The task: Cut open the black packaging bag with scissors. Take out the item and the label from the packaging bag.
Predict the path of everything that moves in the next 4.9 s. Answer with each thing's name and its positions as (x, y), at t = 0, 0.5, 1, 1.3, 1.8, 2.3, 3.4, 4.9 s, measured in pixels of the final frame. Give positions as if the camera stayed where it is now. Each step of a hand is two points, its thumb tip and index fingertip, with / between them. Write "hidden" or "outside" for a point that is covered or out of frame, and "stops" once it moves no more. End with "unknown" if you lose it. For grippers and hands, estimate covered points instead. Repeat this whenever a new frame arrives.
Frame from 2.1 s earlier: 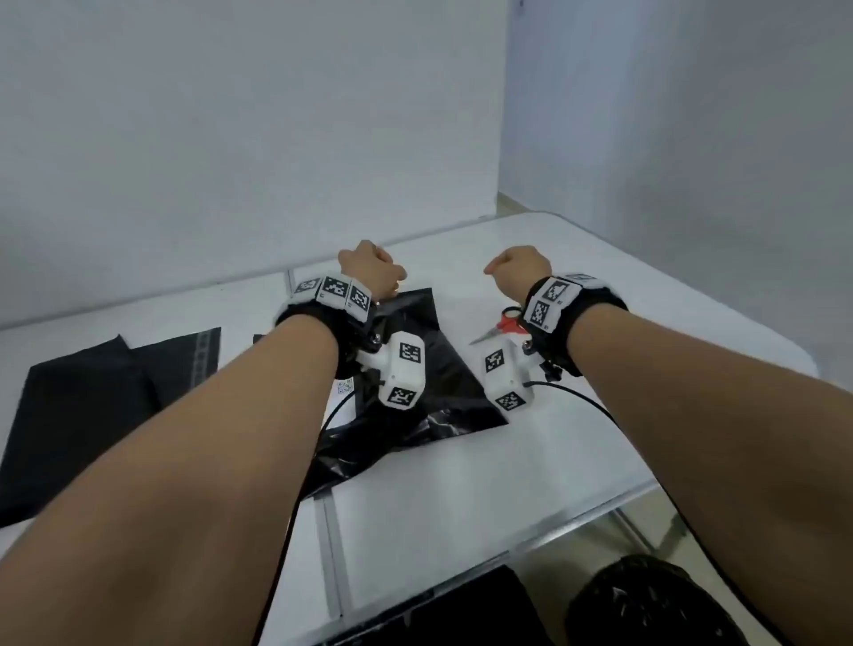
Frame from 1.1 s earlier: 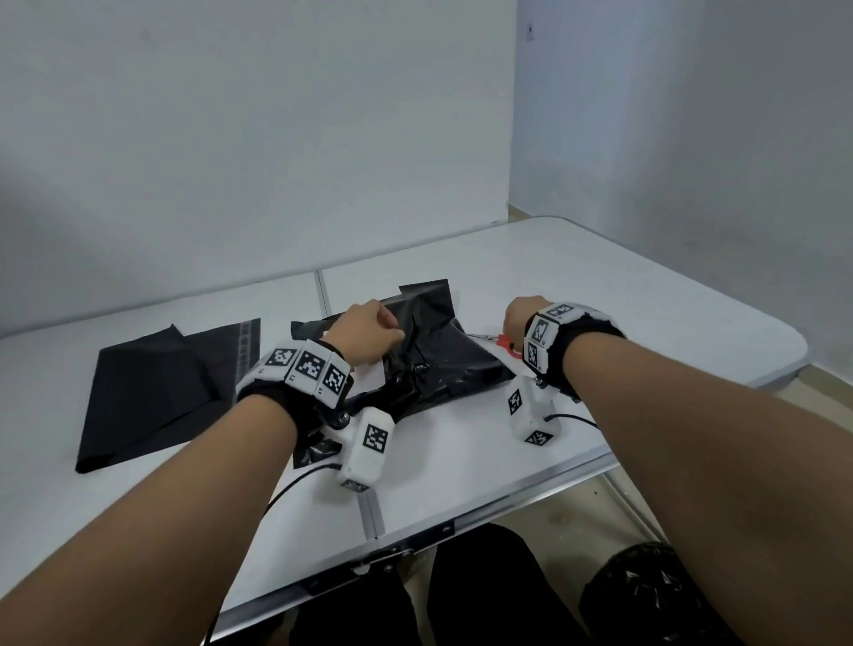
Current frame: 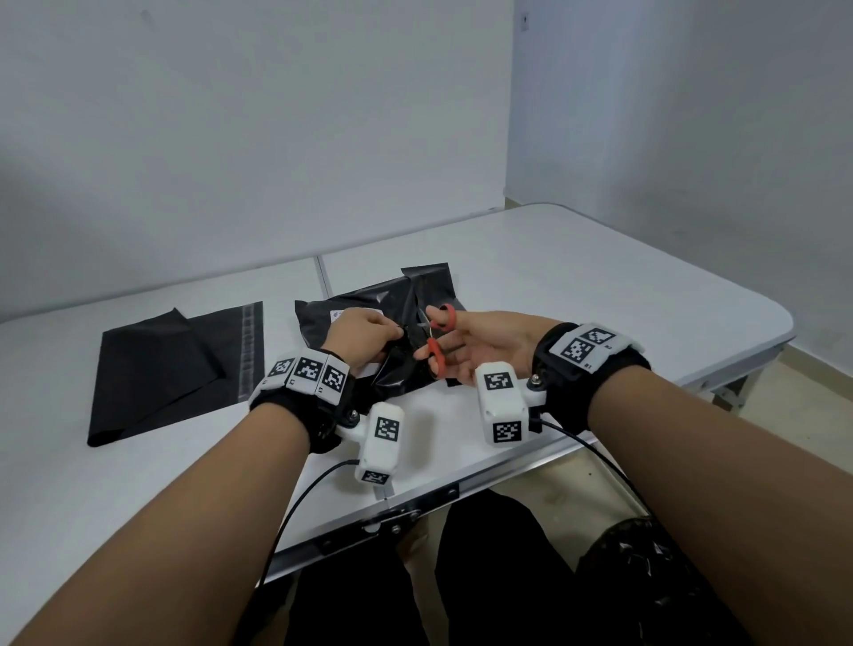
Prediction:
red-handled scissors: (435, 333) (420, 335) (417, 321) (414, 317) (408, 306) (405, 297) (523, 279) (514, 297)
crumpled black packaging bag: (397, 333) (390, 338) (389, 335) (383, 335) (376, 331) (372, 333) (407, 330) (355, 321)
white shipping label: (349, 317) hidden hidden hidden (354, 354) (341, 360) hidden (352, 276)
left hand: (401, 331)/(401, 334) (403, 320)/(402, 324) (397, 322)/(397, 324) (388, 322)/(384, 323) (377, 324)/(372, 324) (381, 318)/(370, 312) (340, 298)/(340, 294) (342, 286)/(334, 289)
right hand: (424, 312)/(422, 349) (407, 310)/(406, 353) (404, 300)/(409, 342) (396, 304)/(404, 327) (393, 295)/(400, 316) (391, 286)/(400, 309) (507, 285)/(514, 291) (400, 292)/(405, 294)

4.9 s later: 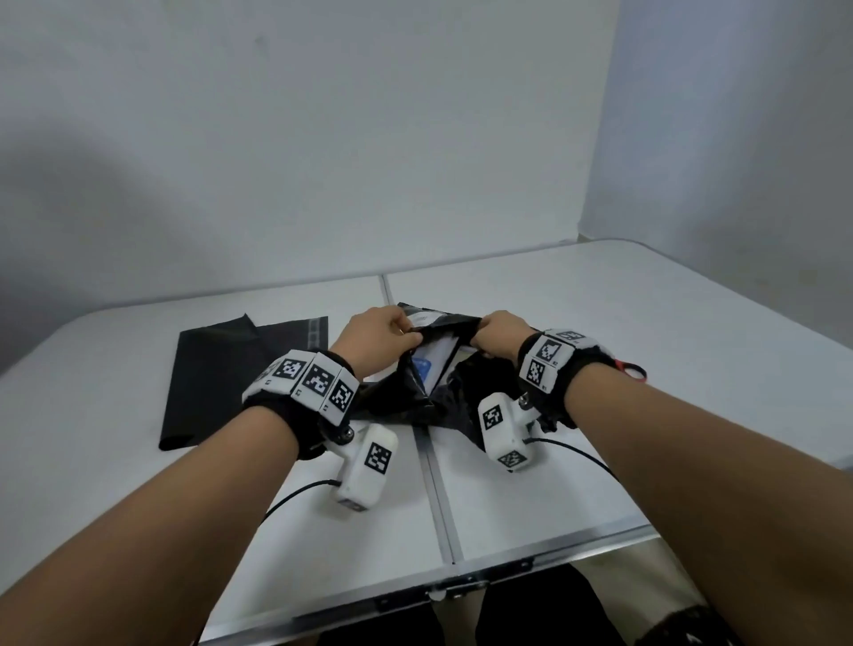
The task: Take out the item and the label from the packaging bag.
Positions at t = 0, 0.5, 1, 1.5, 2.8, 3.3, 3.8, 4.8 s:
crumpled black packaging bag: (433, 377) (439, 407) (455, 414) (452, 430) (452, 427) (442, 423) (456, 400) (460, 399)
white shipping label: (424, 318) (426, 350) (419, 340) (425, 353) (421, 346) (431, 353) (418, 352) (403, 375)
blue, white and yellow packets: (431, 362) (441, 392) (445, 376) (450, 395) (452, 384) (456, 400) (449, 406) (577, 309)
left hand: (420, 333)/(410, 335) (418, 369)/(412, 376) (414, 357)/(407, 369) (417, 368)/(413, 379) (419, 362)/(414, 373) (435, 378)/(424, 388) (402, 294)/(395, 324) (355, 359)/(366, 361)
right hand: (475, 343)/(478, 344) (461, 385)/(478, 369) (461, 352)/(465, 339) (486, 401)/(500, 391) (447, 371)/(458, 367) (441, 378)/(441, 367) (466, 355)/(459, 351) (579, 313)/(599, 318)

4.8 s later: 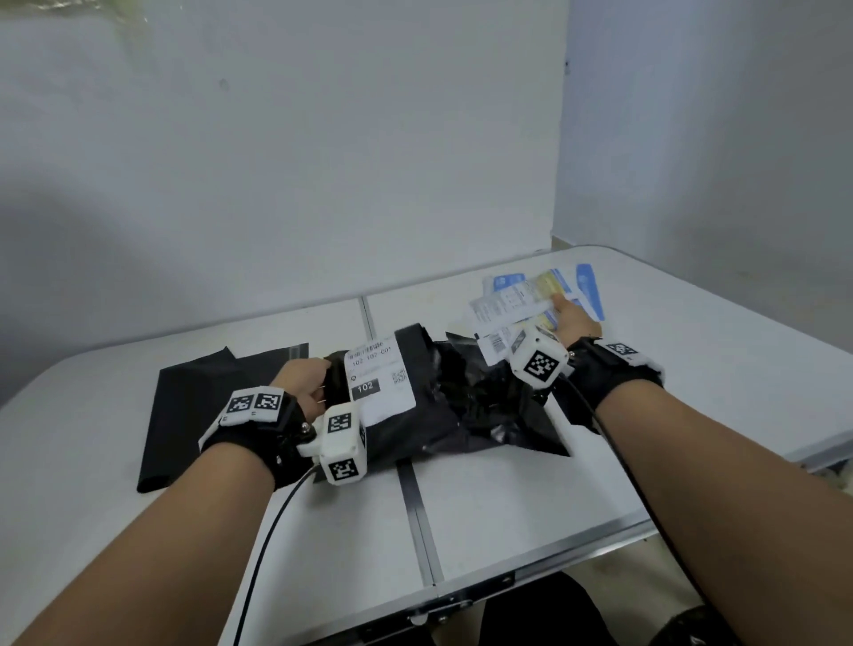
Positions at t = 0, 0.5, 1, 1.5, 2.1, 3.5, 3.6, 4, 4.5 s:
crumpled black packaging bag: (437, 397) (446, 399) (441, 367) (430, 372) (428, 369) (434, 375) stops
white shipping label: (380, 380) (389, 384) (393, 362) (401, 371) (401, 365) (401, 373) (400, 374) (404, 377) (397, 372)
left hand: (332, 368)/(343, 369) (349, 384)/(363, 357) (368, 367)/(353, 337) (396, 396)/(416, 382) (436, 393)/(428, 389) (402, 403)/(397, 405) (399, 398)/(394, 404) (403, 393)/(397, 409) (385, 376)/(382, 385)
right hand: (542, 305)/(563, 308) (579, 286)/(576, 293) (472, 322)/(463, 319) (427, 404)/(442, 396) (441, 407)/(454, 398) (436, 408)/(454, 402) (442, 405)/(454, 394) (435, 417)/(436, 417) (433, 424)/(430, 418)

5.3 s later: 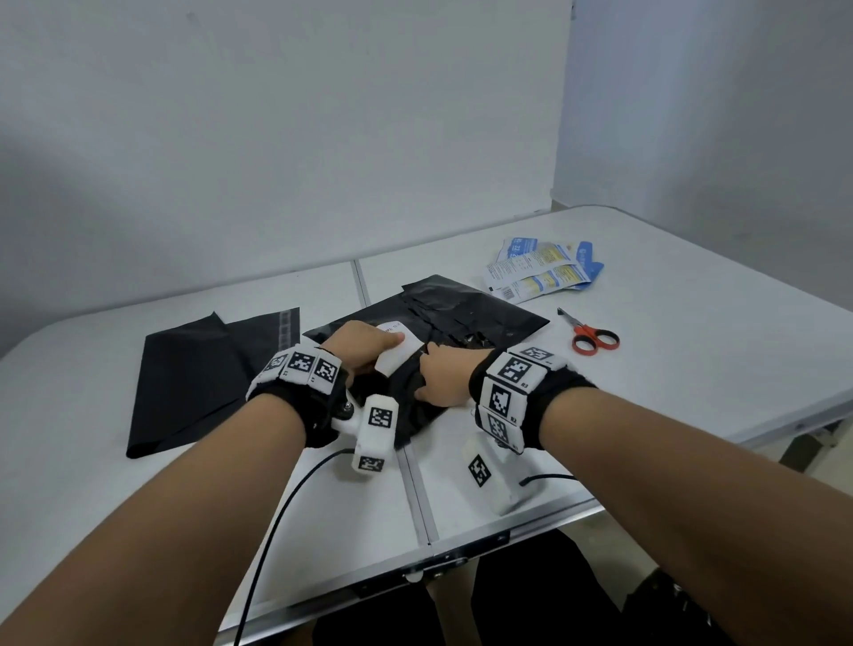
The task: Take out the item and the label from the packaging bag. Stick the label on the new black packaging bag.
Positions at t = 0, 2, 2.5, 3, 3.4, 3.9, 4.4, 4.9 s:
crumpled black packaging bag: (433, 336) (404, 351) (389, 287) (374, 242) (402, 270) stops
white shipping label: (399, 346) (278, 325) (242, 266) (276, 248) (348, 223) (517, 237) (665, 283) (670, 314)
left hand: (404, 337)/(393, 356) (266, 335)/(242, 341) (225, 253)/(241, 277) (259, 235)/(269, 255) (342, 211)/(326, 237) (522, 272)/(510, 263) (584, 313)/(592, 299) (631, 357)/(651, 352)
right hand: (416, 385)/(429, 368) (399, 395)/(413, 331) (431, 271)/(424, 276) (394, 255)/(402, 240) (395, 234)/(394, 257) (520, 244)/(512, 240) (682, 285)/(695, 272) (699, 314)/(712, 299)

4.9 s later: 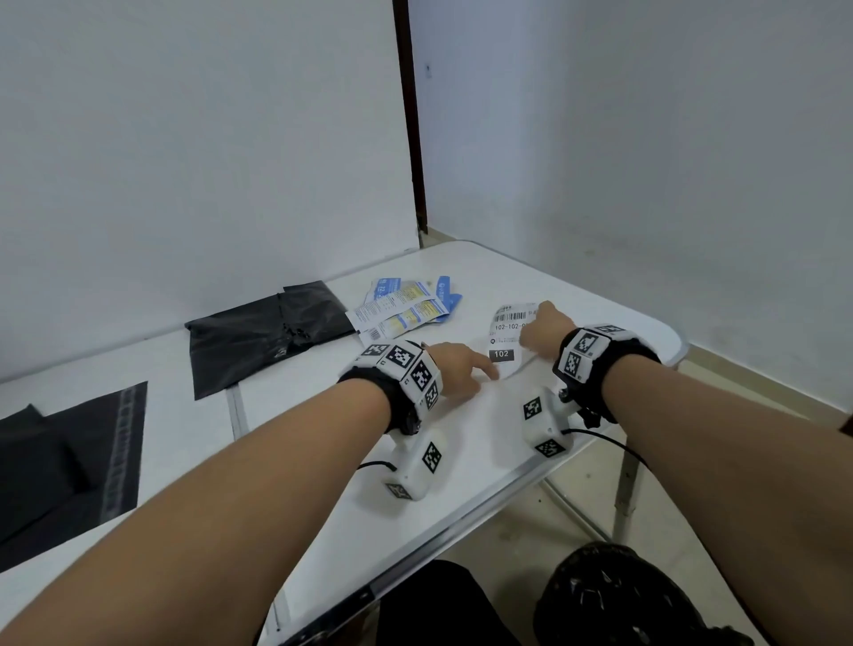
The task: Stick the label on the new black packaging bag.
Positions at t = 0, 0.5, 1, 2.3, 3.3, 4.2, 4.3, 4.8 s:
smooth black packaging bag with adhesive strip: (64, 466) (64, 466) (26, 465) (200, 392) (200, 469) (234, 420) stops
white shipping label: (509, 336) (503, 342) (495, 349) stops
blue, white and yellow packets: (404, 308) (404, 308) (404, 308) (404, 308) (404, 308) (384, 312) (386, 313) (396, 306)
left hand: (477, 381)/(496, 373) (365, 341)/(377, 336) (112, 478)/(62, 480) (59, 396)/(53, 403) (147, 461)/(179, 449) (315, 302)/(335, 306) (322, 302)/(341, 305) (335, 308)/(352, 302)
right hand: (532, 332)/(543, 317) (461, 291)/(447, 270) (280, 342)/(255, 346) (321, 363)/(326, 317) (327, 368)/(326, 391) (381, 309)/(405, 282) (387, 314)/(418, 300) (397, 312)/(408, 291)

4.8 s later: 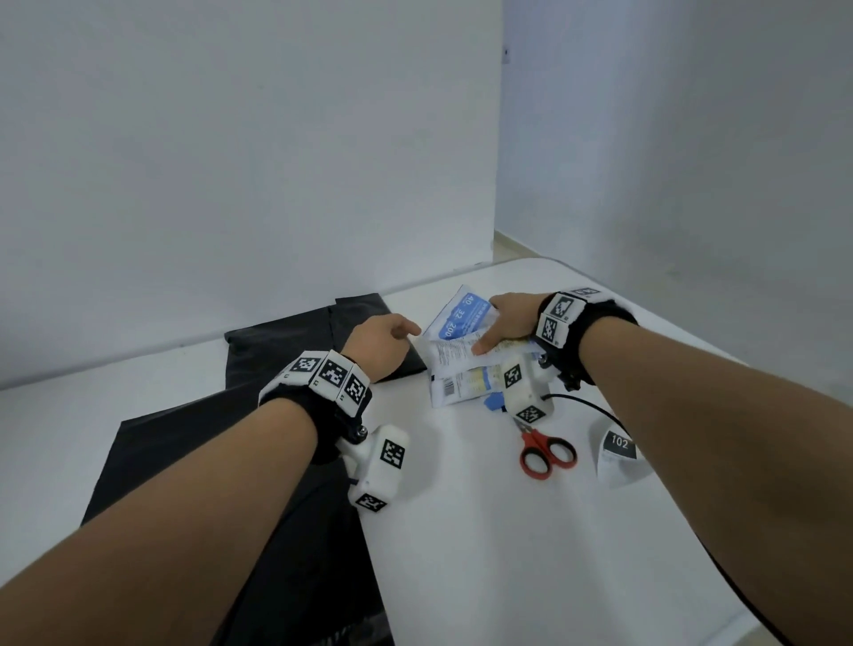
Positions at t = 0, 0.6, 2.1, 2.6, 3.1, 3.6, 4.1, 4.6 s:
smooth black packaging bag with adhesive strip: (260, 513) (260, 513) (195, 606) (172, 557) (108, 608) (117, 617) outside outside
blue, white and yellow packets: (473, 349) (467, 355) (331, 435) (290, 480) (267, 562) (262, 587) outside outside
left hand: (398, 343)/(418, 336) (433, 379)/(414, 329) (203, 553)/(232, 498) (203, 520)/(196, 497) (232, 606)/(220, 549) (196, 552)/(199, 551) (143, 482)/(158, 479) (162, 512)/(173, 506)
right hand: (472, 355)/(484, 325) (465, 352)/(461, 301) (323, 403)/(328, 398) (284, 443)/(306, 434) (302, 493)/(294, 495) (294, 519)/(292, 499) (281, 628)/(261, 578) (251, 556)/(249, 585)

